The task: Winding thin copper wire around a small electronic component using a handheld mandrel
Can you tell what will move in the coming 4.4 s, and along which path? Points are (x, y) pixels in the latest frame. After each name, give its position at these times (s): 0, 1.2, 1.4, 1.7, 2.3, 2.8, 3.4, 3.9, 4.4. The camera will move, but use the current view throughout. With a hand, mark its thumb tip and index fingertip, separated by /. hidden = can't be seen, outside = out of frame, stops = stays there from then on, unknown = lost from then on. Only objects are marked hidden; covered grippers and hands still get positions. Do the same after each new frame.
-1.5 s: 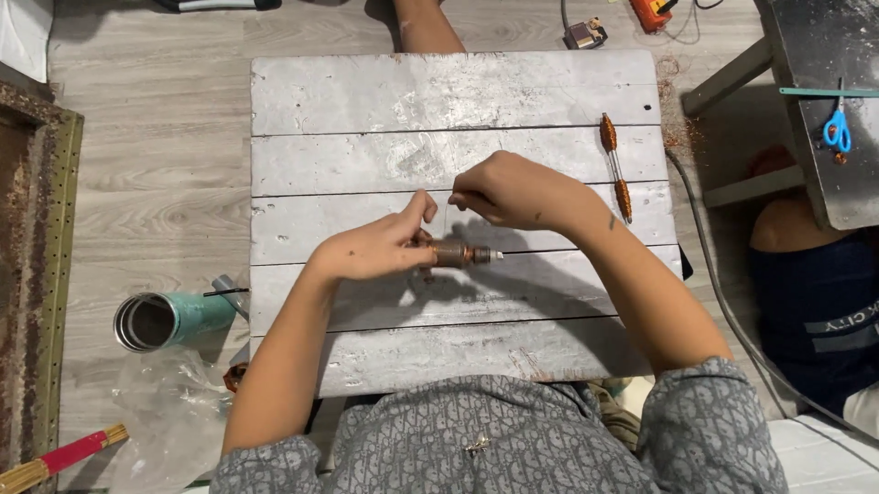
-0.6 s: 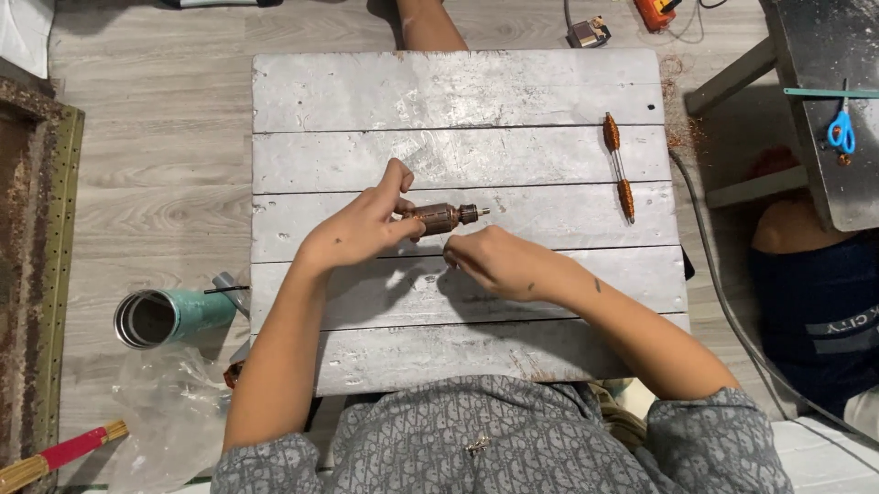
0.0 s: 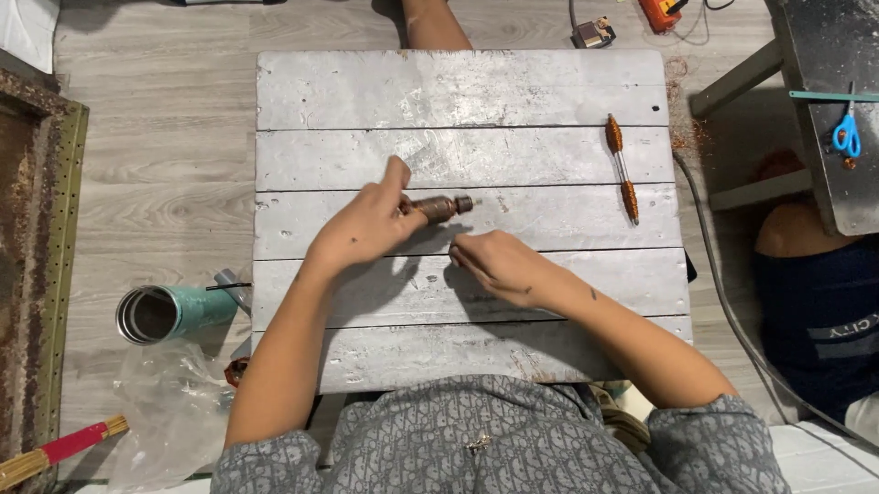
brown cylindrical motor armature with copper winding: (431, 210) (456, 236) (457, 254) (439, 206) (447, 229) (447, 199) (407, 150) (405, 155) (419, 167)
thin metal rod with two copper wire coils: (622, 169) (602, 190) (596, 198) (582, 213) (558, 205) (552, 210) (544, 193) (564, 171) (572, 187)
left hand: (419, 214)/(404, 189) (445, 234)/(440, 210) (444, 253)/(438, 230) (426, 210)/(417, 192) (441, 231)/(434, 213) (459, 213)/(446, 187) (417, 148)/(418, 180) (415, 155)/(419, 176) (435, 173)/(436, 169)
right hand: (462, 249)/(460, 265) (480, 234)/(480, 245) (483, 207)/(479, 216) (466, 246)/(466, 255) (481, 219)/(474, 229) (466, 226)/(463, 234) (515, 200)/(510, 184) (545, 159)/(549, 146) (525, 174)/(520, 141)

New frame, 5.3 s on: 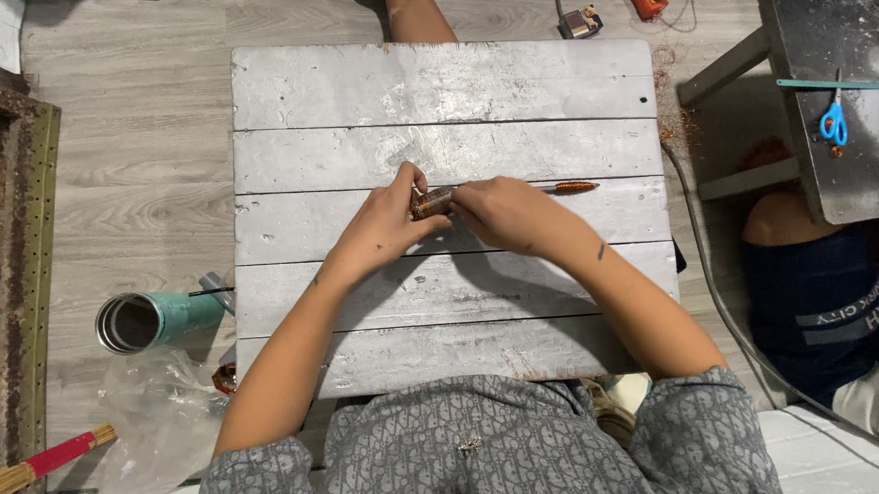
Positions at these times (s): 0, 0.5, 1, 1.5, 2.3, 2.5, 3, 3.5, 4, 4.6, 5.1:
brown cylindrical motor armature with copper winding: (433, 203) (437, 184) (397, 149) (293, 113) (257, 104) (297, 113) (403, 180) (407, 185) (441, 228) (448, 249) (428, 206)
thin metal rod with two copper wire coils: (544, 189) (531, 194) (530, 182) (574, 176) (586, 157) (576, 163) (597, 168) (597, 168) (597, 168) (590, 173) (574, 209)
left hand: (450, 225)/(422, 193) (455, 199)/(438, 192) (409, 153)/(410, 166) (292, 103)/(309, 116) (251, 93)/(273, 108) (311, 108)/(317, 125) (419, 198)/(411, 185) (418, 200)/(415, 199) (433, 230)/(430, 243) (435, 246)/(428, 223) (425, 209)/(406, 191)
right hand: (464, 207)/(463, 214) (472, 215)/(456, 202) (510, 184)/(499, 168) (547, 171)/(542, 140) (564, 144)/(569, 136) (559, 151)/(566, 136) (438, 205)/(437, 191) (452, 210)/(461, 231) (453, 207)/(451, 206) (467, 204)/(455, 203) (455, 231)/(459, 240)

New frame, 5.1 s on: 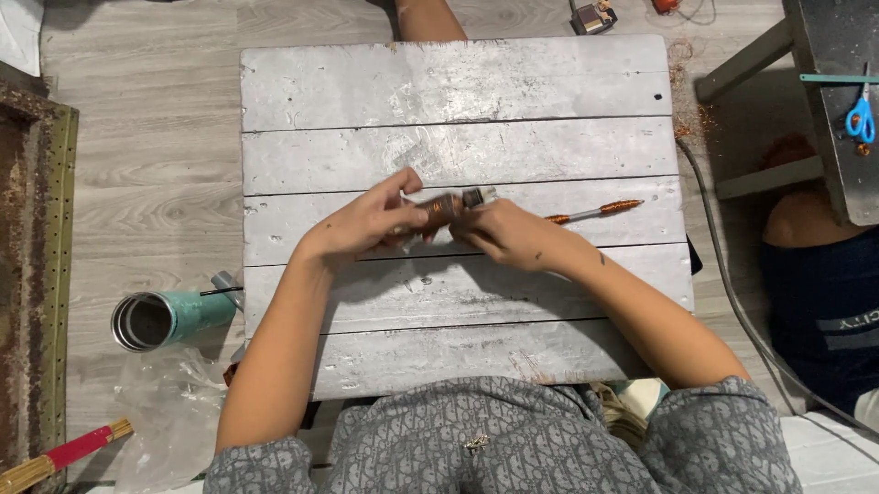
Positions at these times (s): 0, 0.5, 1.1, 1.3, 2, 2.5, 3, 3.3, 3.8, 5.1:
brown cylindrical motor armature with copper winding: (438, 211) (443, 208) (431, 182) (423, 164) (345, 125) (287, 113) (248, 111) (232, 108) (201, 109) (401, 150)
thin metal rod with two copper wire coils: (585, 214) (549, 206) (544, 211) (536, 203) (576, 170) (591, 162) (608, 150) (626, 140) (645, 133) (653, 165)
left hand: (435, 215)/(417, 197) (439, 212)/(422, 200) (444, 199)/(436, 209) (435, 176)/(429, 194) (352, 123)/(367, 129) (287, 108)/(307, 108) (239, 102)/(264, 103) (228, 100)/(251, 105) (196, 98)/(218, 107) (426, 167)/(415, 146)
right hand: (465, 235)/(469, 245) (464, 231)/(466, 239) (492, 220)/(489, 188) (525, 213)/(523, 197) (555, 168)/(560, 153) (573, 150)/(585, 126) (604, 127)/(609, 115) (603, 128)/(623, 108) (630, 117)/(648, 96) (493, 193)/(469, 144)

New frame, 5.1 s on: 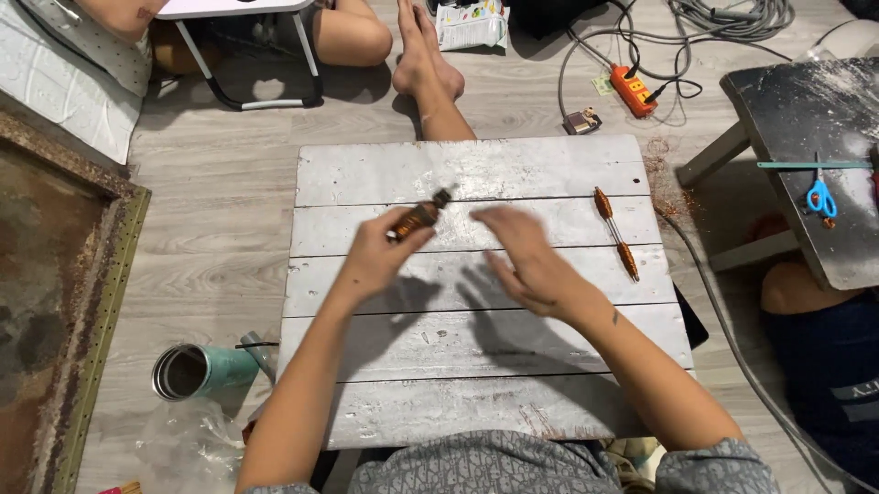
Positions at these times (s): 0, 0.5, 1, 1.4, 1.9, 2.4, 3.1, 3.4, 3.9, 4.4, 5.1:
brown cylindrical motor armature with copper winding: (415, 220) (449, 247) (458, 273) (457, 255) (460, 261) (457, 264) (475, 281) (463, 253) (479, 301) (461, 246) (475, 298)
thin metal rod with two copper wire coils: (615, 233) (615, 233) (615, 233) (615, 233) (615, 233) (615, 233) (608, 239) (605, 244) (597, 263) (594, 262) (578, 261)
left hand: (435, 232)/(426, 217) (457, 265)/(455, 259) (476, 292)/(453, 265) (446, 262)/(445, 254) (444, 264)/(450, 256) (450, 267)/(441, 256) (469, 286)/(457, 272) (455, 261)/(448, 245) (452, 272)/(446, 254) (457, 258)/(451, 239) (461, 297)/(460, 277)
right hand: (488, 252)/(469, 214) (475, 273)/(487, 299) (481, 278)/(481, 281) (478, 272)/(474, 279) (478, 286)/(470, 296) (483, 290)/(470, 295) (489, 273)/(490, 274) (477, 275)/(479, 287) (486, 262)/(490, 276) (474, 272)/(476, 284) (492, 259)/(489, 263)

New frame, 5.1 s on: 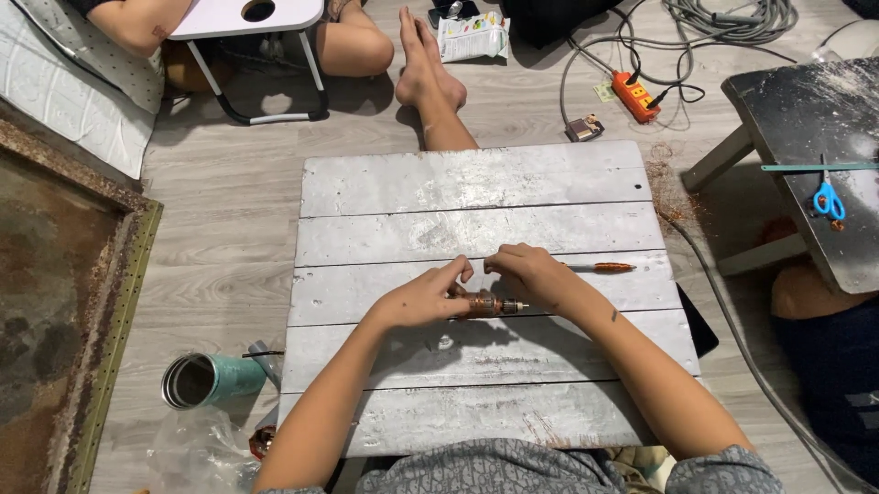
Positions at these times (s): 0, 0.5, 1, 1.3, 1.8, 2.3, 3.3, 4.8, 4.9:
brown cylindrical motor armature with copper winding: (479, 305) (471, 263) (468, 252) (463, 246) (439, 231) (401, 213) (372, 203) (175, 211) (169, 210)
thin metal rod with two copper wire coils: (581, 268) (570, 272) (565, 274) (549, 272) (550, 252) (571, 229) (603, 220) (730, 209) (727, 206)
left hand: (465, 304)/(464, 284) (470, 274)/(469, 262) (485, 261)/(474, 262) (477, 255)/(473, 260) (450, 233)/(448, 255) (402, 206)/(417, 213) (373, 196)/(387, 201) (174, 198)/(193, 210) (169, 197)/(189, 209)
right hand: (496, 267)/(493, 271) (487, 281)/(483, 275) (494, 274)/(487, 270) (558, 286)/(555, 253) (559, 259)/(556, 254) (566, 232)/(565, 231) (586, 215)/(581, 207) (743, 177)/(722, 190) (732, 179)/(714, 189)

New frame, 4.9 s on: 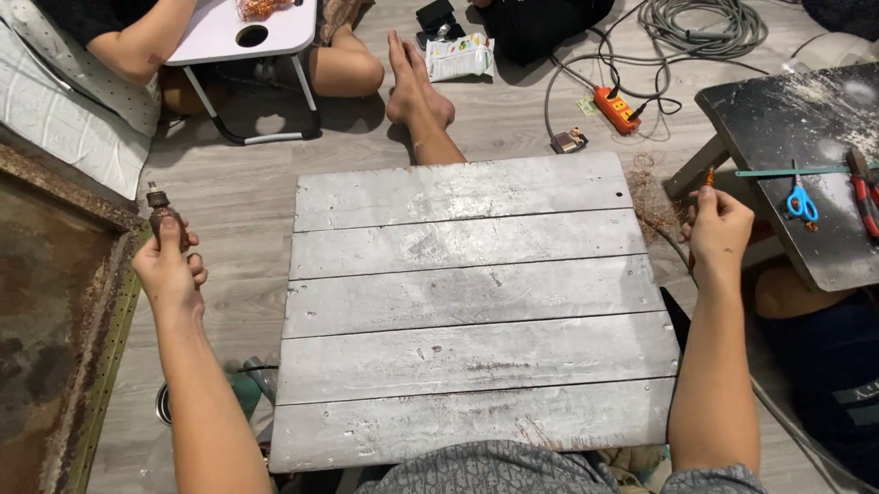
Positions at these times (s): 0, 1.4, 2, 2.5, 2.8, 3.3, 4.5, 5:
brown cylindrical motor armature with copper winding: (168, 228) (448, 278) (473, 330) (455, 296) (450, 280) (452, 280) (462, 335) (458, 301)
thin metal rod with two copper wire coils: (702, 215) (601, 271) stops
left hand: (168, 216)/(186, 227) (460, 286)/(459, 289) (476, 345)/(459, 320) (471, 312)/(450, 291) (459, 287)/(446, 278) (457, 286)/(448, 277) (461, 335)/(457, 320) (466, 313)/(453, 297)
right hand: (704, 191)/(689, 200) (479, 292)/(461, 288) (489, 297)/(497, 308) (479, 300)/(484, 301) (469, 304)/(475, 309) (470, 304)/(461, 307) (481, 300)/(484, 310) (476, 302)/(477, 303)

